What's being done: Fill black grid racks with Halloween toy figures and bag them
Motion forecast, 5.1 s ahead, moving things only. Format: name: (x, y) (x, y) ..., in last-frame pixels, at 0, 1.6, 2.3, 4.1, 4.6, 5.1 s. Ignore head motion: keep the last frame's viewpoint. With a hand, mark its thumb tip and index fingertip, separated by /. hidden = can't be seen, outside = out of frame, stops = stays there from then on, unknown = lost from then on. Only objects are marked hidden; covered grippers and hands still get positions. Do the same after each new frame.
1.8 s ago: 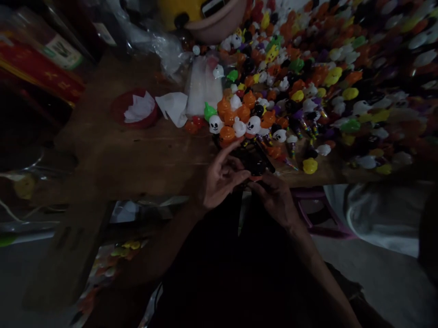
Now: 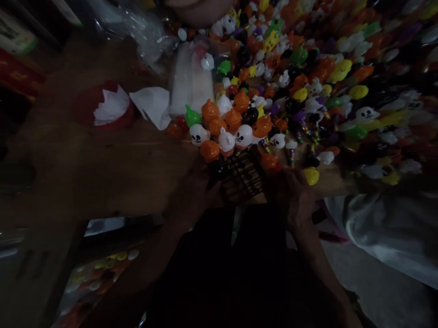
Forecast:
right hand: (277, 176)/(274, 168) (289, 169)/(280, 168) (312, 120)/(309, 124) unknown

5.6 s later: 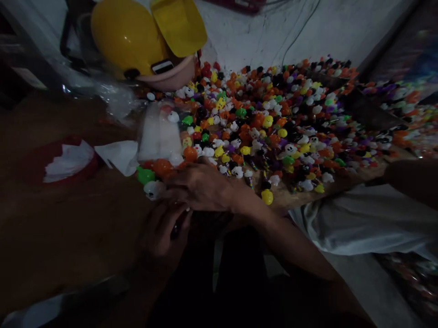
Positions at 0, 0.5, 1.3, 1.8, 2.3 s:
dark toy figure with purple collar: hidden hidden (214, 160) (187, 169) (175, 171)
left hand: (189, 210)/(192, 202) (192, 208)/(184, 180) (189, 203)/(171, 179) (186, 191)/(180, 186) (188, 189)/(183, 182)

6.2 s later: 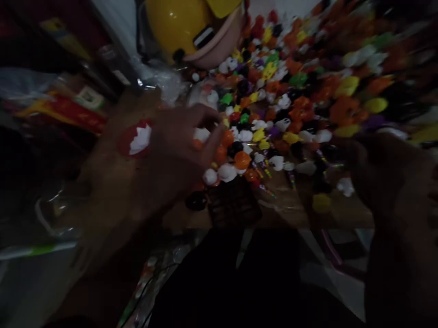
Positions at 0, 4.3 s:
left hand: (219, 122)/(220, 118) (219, 198)/(218, 187)

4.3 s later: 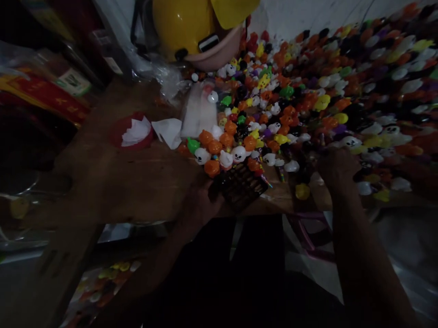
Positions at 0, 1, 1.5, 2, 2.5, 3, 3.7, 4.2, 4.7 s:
orange pumpkin toy with red collar: (254, 166) (254, 166) (269, 166) (249, 170) (229, 174) (234, 177) (233, 184) (218, 183) (225, 192)
left hand: (220, 191)/(219, 181) (209, 196)/(212, 193) (211, 192)/(210, 188) (213, 190)/(208, 190) (209, 193)/(212, 185) (210, 194)/(214, 184) (211, 195)/(212, 183) (213, 191)/(208, 187) (208, 201)/(198, 187)

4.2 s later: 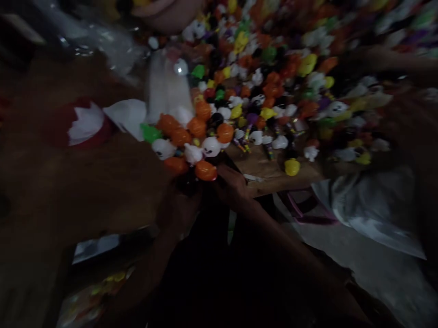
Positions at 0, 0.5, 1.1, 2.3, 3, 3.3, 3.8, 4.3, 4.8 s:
orange pumpkin toy with red collar: (206, 171) (215, 180) (230, 171) hidden hidden hidden hidden hidden hidden
left hand: (202, 180)/(195, 177) (196, 192)/(181, 180) (195, 191)/(188, 156) (199, 180)/(209, 156) (199, 172)/(205, 163) (200, 170)/(208, 166) (200, 167)/(206, 165) (198, 169)/(202, 165) (194, 166)/(204, 162)
right hand: (210, 178)/(208, 179) (213, 179)/(209, 184) (251, 182)/(239, 170) (202, 176)/(195, 171) (275, 148)/(267, 144) (332, 100)/(327, 106) (279, 103)/(273, 95) (248, 161)/(248, 143) (255, 163)/(253, 159)

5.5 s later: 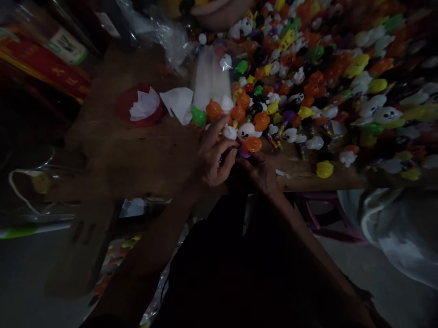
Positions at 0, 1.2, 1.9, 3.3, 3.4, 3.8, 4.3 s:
orange pumpkin toy with purple collar: (251, 145) (243, 153) stops
white ghost toy with orange collar: hidden hidden hidden (292, 154) (294, 155) (270, 147) (252, 153)
left hand: (236, 150)/(240, 148) (244, 157)/(243, 147) (242, 160)/(254, 144) (244, 160)/(250, 146) (244, 160)/(248, 146) (242, 159)/(247, 146) (238, 162)/(242, 150)
right hand: (237, 158)/(236, 155) (305, 151)/(298, 148) (327, 129)/(327, 131) (274, 164)/(274, 164) (268, 162)/(267, 163) (250, 156)/(250, 157) (252, 159)/(248, 166)

